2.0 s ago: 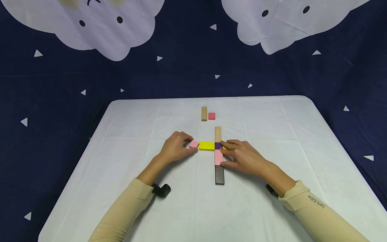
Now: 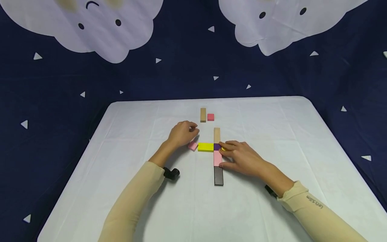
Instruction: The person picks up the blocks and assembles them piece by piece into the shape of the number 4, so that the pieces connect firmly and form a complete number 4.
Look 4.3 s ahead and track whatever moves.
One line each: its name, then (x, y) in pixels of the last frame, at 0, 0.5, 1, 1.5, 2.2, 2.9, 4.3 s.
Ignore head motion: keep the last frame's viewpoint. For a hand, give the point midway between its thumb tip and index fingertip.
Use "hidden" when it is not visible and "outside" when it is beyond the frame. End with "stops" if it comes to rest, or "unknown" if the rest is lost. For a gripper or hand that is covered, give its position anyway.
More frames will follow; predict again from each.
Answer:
long natural wood block: (203, 115) (203, 115) (203, 115) (203, 115) (203, 115) (202, 119) (199, 129)
left hand: (198, 128) (200, 122) (201, 117) (203, 116) (203, 116) (203, 119) (199, 129)

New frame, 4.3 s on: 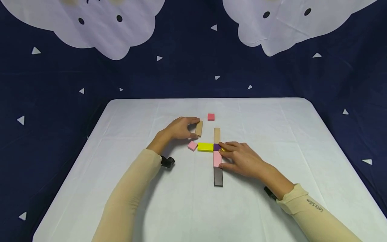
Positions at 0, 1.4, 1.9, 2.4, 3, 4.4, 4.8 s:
left hand: (200, 129) (198, 131) (198, 133) (198, 133) (198, 133) (198, 137) (199, 137)

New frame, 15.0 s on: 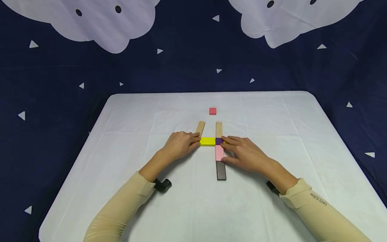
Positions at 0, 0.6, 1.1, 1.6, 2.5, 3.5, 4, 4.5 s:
right hand: (222, 153) (220, 156) (220, 156) (218, 155) (219, 152) (226, 150) (227, 134) (222, 126)

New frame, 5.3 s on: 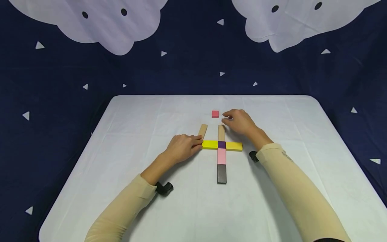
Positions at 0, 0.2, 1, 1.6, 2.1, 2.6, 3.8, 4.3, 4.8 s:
small coral red square block: (215, 114) (215, 114) (215, 114) (215, 114) (210, 117) (207, 121) stops
right hand: (223, 118) (224, 117) (217, 111) (217, 114) (213, 117) (209, 122) (210, 118) (210, 122) (209, 123)

